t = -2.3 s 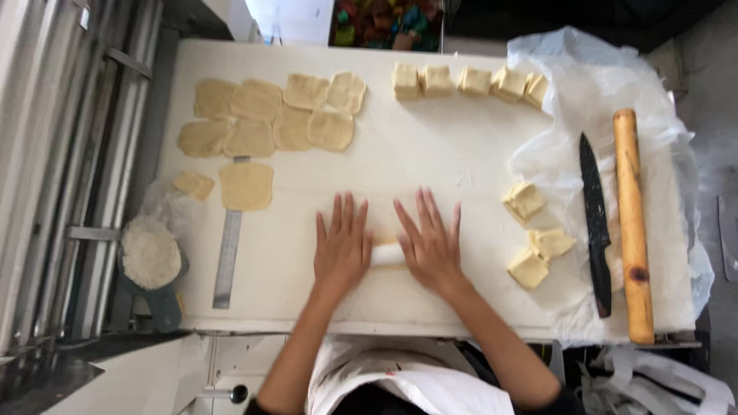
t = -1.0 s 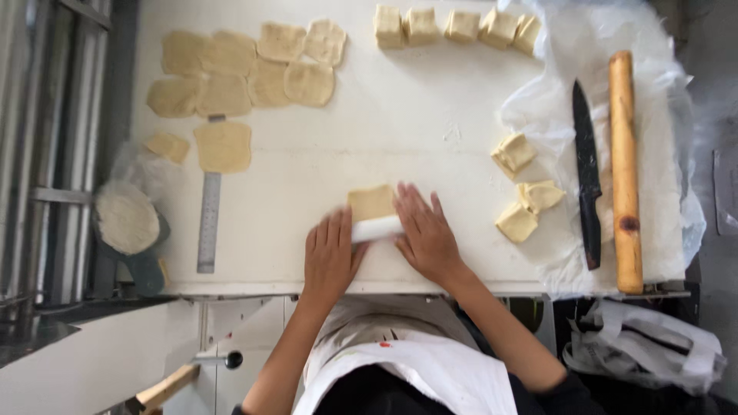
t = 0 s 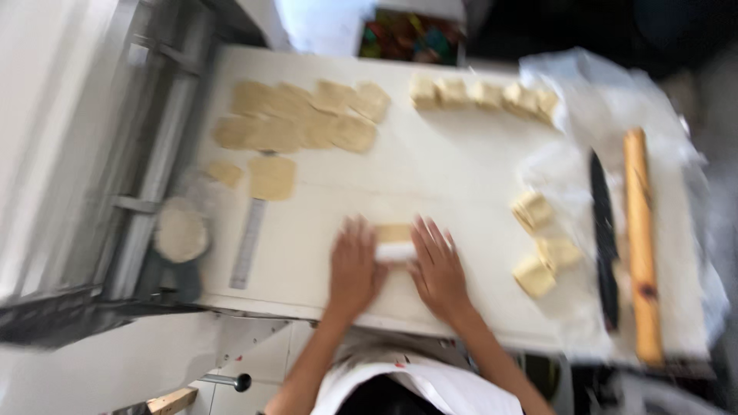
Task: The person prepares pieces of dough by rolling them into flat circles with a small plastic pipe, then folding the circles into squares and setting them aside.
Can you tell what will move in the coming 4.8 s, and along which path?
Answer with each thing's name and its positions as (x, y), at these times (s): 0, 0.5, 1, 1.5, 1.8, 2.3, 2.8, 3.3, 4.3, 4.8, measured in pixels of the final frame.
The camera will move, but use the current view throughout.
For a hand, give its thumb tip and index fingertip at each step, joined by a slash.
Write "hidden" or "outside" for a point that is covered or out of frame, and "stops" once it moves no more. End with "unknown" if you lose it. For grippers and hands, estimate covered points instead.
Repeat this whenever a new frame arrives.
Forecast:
white plastic pipe: (394, 251) (398, 259) (395, 260) (392, 261) (419, 259) (547, 250) (506, 248) (405, 246) (422, 277) (495, 240)
pale dough piece: (393, 239) (393, 239) (393, 239) (393, 239) (393, 239) (405, 256) (420, 254) (409, 244) (409, 244) (403, 257)
left hand: (389, 262)/(369, 228) (389, 269)/(376, 246) (385, 268)/(371, 248) (378, 271)/(367, 251) (395, 263)/(399, 251) (433, 245)/(412, 232) (420, 236)/(403, 244) (391, 225)/(383, 198) (393, 272)/(396, 255) (425, 236)/(412, 233)
right hand: (409, 264)/(415, 228) (412, 268)/(414, 238) (408, 266)/(411, 236) (400, 272)/(406, 239) (431, 273)/(447, 260) (523, 275)/(541, 271) (495, 272)/(512, 265) (416, 249)/(420, 227) (449, 285)/(454, 269) (477, 266)/(492, 259)

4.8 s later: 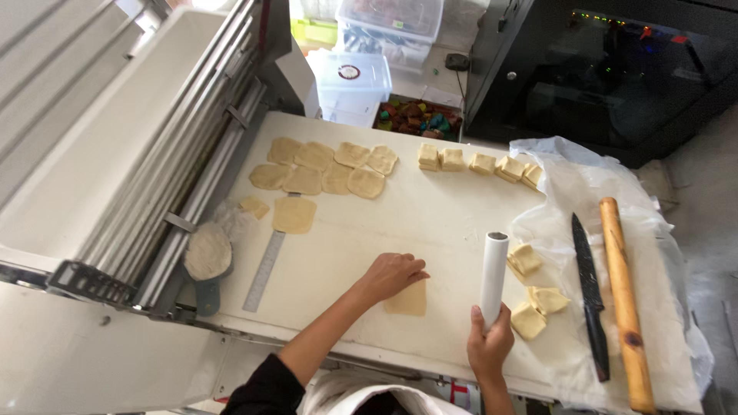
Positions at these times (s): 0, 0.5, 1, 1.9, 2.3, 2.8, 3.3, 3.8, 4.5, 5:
white plastic pipe: (492, 285) (483, 287) (490, 288) outside outside (576, 407) (450, 316) (433, 289) (420, 261) (411, 283)
pale dough piece: (406, 295) (335, 203) (331, 221) (328, 215) stops
pale dough piece: (528, 319) (528, 319) (528, 319) (520, 321) (524, 324) (504, 305) (413, 290) stops
left hand: (427, 275)/(415, 273) (349, 205)/(340, 200) (329, 222)/(318, 225) (539, 322)/(536, 302) (549, 330)/(547, 318) (516, 305)/(510, 291) (383, 258)/(377, 243) (428, 260)/(438, 240) (421, 237)/(424, 209) (406, 273)/(401, 235)
right hand: (476, 308)/(491, 304) (472, 311)/(487, 305) (475, 313)/(489, 307) (575, 385)/(582, 384) outside (551, 393)/(569, 394) (458, 320)/(477, 306) (451, 283)/(473, 266) (445, 248)/(466, 231) (429, 275)/(449, 252)

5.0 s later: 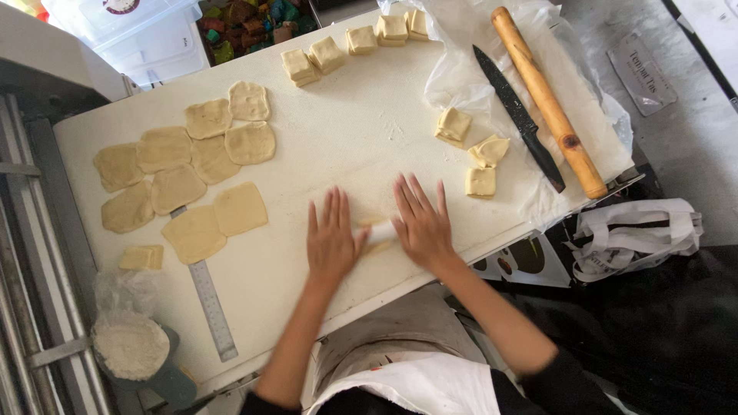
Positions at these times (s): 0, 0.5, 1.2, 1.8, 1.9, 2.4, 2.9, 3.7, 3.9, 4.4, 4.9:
white plastic pipe: (379, 233) (390, 254) (399, 282) (383, 226) (381, 223) (376, 222) (364, 214) (376, 231) (384, 240) (395, 254) (390, 245)
pale dough piece: (375, 234) (384, 252) (409, 234) (374, 220) (374, 220) (374, 220) (374, 220) (374, 220) (385, 239) (395, 253) (405, 231)
left hand: (369, 226)/(341, 192) (400, 276)/(355, 231) (406, 230)/(399, 217) (360, 235)/(345, 206) (355, 231)/(340, 199) (348, 224)/(313, 203) (339, 224)/(303, 203) (351, 230)/(317, 215) (364, 241)/(325, 226) (389, 255)/(337, 237) (399, 241)/(401, 227)
right hand: (393, 216)/(397, 182) (415, 258)/(412, 226) (425, 282)/(431, 257) (398, 228)/(392, 203) (388, 213)/(380, 188) (370, 194)/(354, 162) (364, 194)/(338, 175) (370, 205)/(345, 183) (390, 215)/(361, 194) (412, 228)/(384, 199) (427, 233)/(419, 216)

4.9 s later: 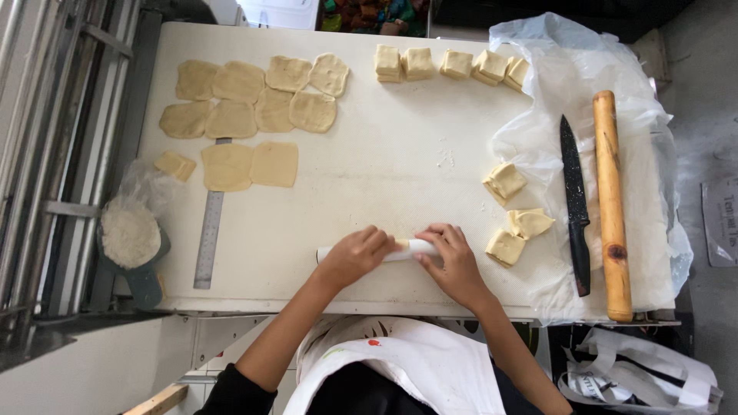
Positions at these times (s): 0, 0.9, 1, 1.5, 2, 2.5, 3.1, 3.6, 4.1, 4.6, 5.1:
white plastic pipe: (379, 251) (385, 304) (385, 304) (385, 304) (385, 304) (385, 304) (385, 304) (385, 304) (387, 296) (385, 249) (361, 155)
pale dough piece: (399, 246) (399, 199) (396, 201) (374, 197) (324, 139) (313, 160) (324, 158) stops
pale dough piece: (505, 247) (505, 247) (505, 247) (505, 247) (505, 247) (505, 247) (505, 247) (505, 247) (511, 248) (508, 251) (433, 241)
pale dough piece: hidden hidden hidden hidden hidden hidden hidden hidden (532, 247) (537, 255) (482, 242)
left hand: (388, 252)/(396, 240) (381, 177)/(396, 183) (377, 176)/(392, 188) (348, 174)/(360, 179) (297, 150)/(299, 143) (295, 150)/(291, 149) (305, 138)/(307, 130) (358, 261)/(357, 239) (407, 311)/(400, 286) (388, 248)/(397, 232) (453, 271)/(433, 241)
right hand: (417, 257)/(419, 238) (418, 186)/(407, 196) (414, 184)/(406, 194) (399, 195)/(394, 191) (338, 150)/(338, 146) (332, 192)/(325, 163) (336, 145)/(337, 141) (507, 238)/(520, 225) (505, 255)/(528, 244) (505, 248)/(533, 249) (453, 245)/(448, 225)

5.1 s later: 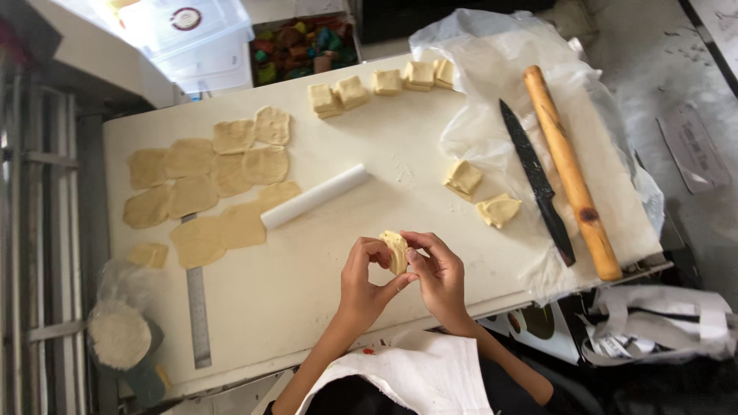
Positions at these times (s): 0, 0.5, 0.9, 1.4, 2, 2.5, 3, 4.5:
white plastic pipe: (315, 197) (315, 197) (315, 197) (315, 197) (307, 200) (321, 240) (363, 261) (342, 273)
pale dough piece: (279, 198) (279, 198) (279, 198) (279, 198) (279, 198) (290, 229) (310, 234) (276, 202)
pale dough piece: (391, 252) (375, 260) (360, 252) (340, 253) (337, 280) stops
pale dough piece: (399, 250) (381, 259) (379, 248) (401, 229) (395, 227) stops
left hand: (417, 276)/(390, 253) (388, 265)/(369, 261) (350, 254)/(352, 250) (353, 277)/(344, 256) (340, 282)/(319, 255) (262, 221)/(255, 208) (292, 223)/(291, 218) (328, 253)/(313, 225)
right hand: (410, 251)/(402, 234) (390, 255)/(379, 240) (390, 249)/(391, 231) (423, 237)/(406, 225) (333, 207)/(322, 186) (351, 230)/(335, 220) (392, 238)/(387, 235) (346, 250)/(334, 220)

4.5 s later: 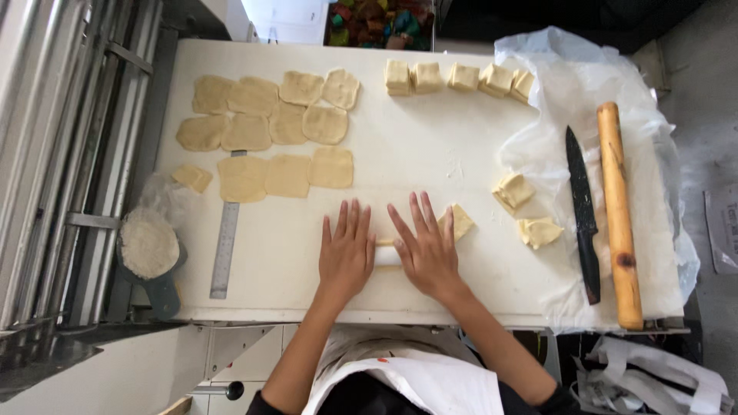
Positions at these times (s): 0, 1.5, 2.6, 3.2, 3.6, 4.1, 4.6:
white plastic pipe: (387, 255) (390, 287) (385, 305) (374, 264) (369, 240) (359, 257) (360, 259)
pale dough piece: (387, 247) (387, 247) (378, 263) (367, 257) (367, 257) (367, 257) (361, 254)
left hand: (374, 231)/(366, 199) (375, 300)/(361, 266) (372, 256)/(358, 237) (356, 236)/(357, 201) (359, 209)/(357, 176) (358, 243)/(357, 203) (350, 253)/(332, 212)
right hand: (393, 233)/(390, 200) (415, 293)/(416, 262) (412, 310)/(419, 286) (387, 267)/(393, 235) (390, 219)/(393, 185) (381, 251)/(384, 211) (387, 267)/(400, 229)

